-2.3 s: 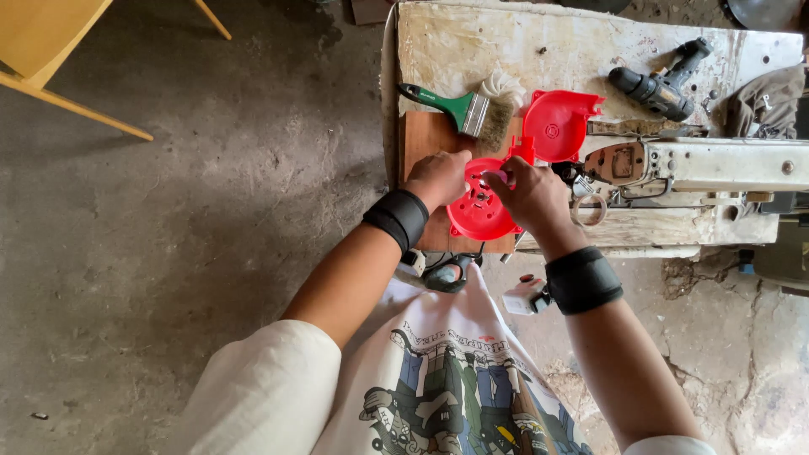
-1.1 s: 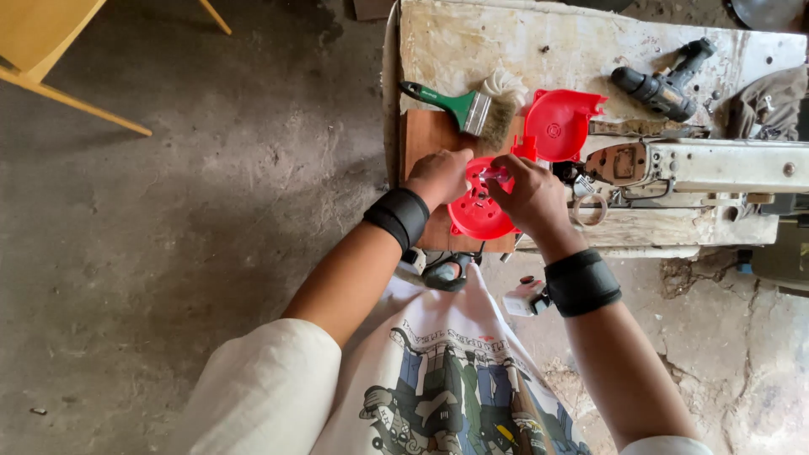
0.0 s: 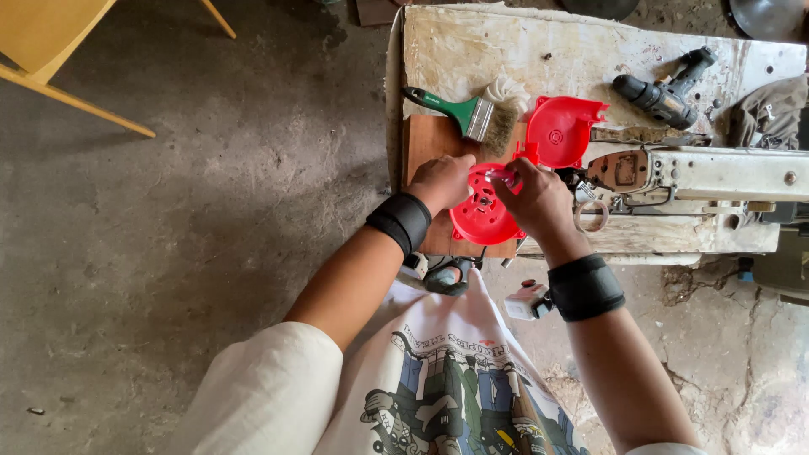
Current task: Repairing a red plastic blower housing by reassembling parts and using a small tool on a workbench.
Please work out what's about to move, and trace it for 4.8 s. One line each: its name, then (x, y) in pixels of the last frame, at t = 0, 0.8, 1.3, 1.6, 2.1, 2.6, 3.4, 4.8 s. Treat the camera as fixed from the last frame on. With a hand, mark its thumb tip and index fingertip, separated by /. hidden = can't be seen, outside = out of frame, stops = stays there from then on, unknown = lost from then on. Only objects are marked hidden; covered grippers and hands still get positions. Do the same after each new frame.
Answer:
small purple-handled screwdriver: (502, 177) (493, 183) (499, 178) (496, 180) (502, 175) (497, 182) (499, 177) (481, 177)
right hand: (493, 182)/(507, 177) (492, 192)/(488, 177) (496, 184)/(503, 172) (492, 186)/(498, 174) (493, 180)/(508, 172) (491, 187)/(496, 174) (489, 182)/(505, 175) (481, 189)/(484, 164)

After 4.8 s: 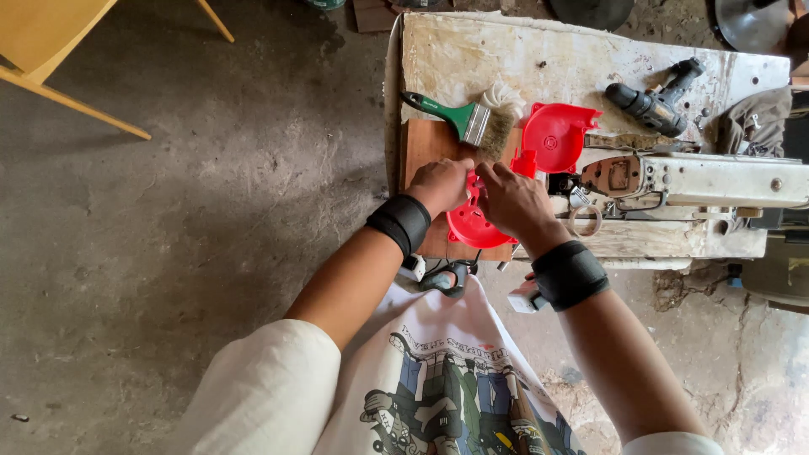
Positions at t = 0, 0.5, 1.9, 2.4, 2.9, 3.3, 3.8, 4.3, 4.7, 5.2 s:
small purple-handled screwdriver: (479, 183) (475, 180) (474, 177) (473, 183) (474, 181) (479, 188) (616, 235) (595, 216) (616, 245) (552, 239)
left hand: (466, 186)/(465, 173) (467, 198)/(460, 171) (467, 197)/(462, 179) (464, 199)/(461, 182) (467, 191)/(461, 179) (463, 199)/(455, 181) (463, 193)/(462, 157) (460, 204)/(446, 165) (464, 203)/(449, 172) (470, 211)/(457, 185)
right hand: (479, 195)/(482, 171) (476, 194)/(478, 173) (473, 183)/(484, 176) (474, 193)/(480, 182) (471, 188)/(485, 183) (473, 194)/(488, 186) (607, 236)/(611, 231) (589, 216)/(597, 216) (606, 245)/(611, 250) (546, 246)/(549, 239)

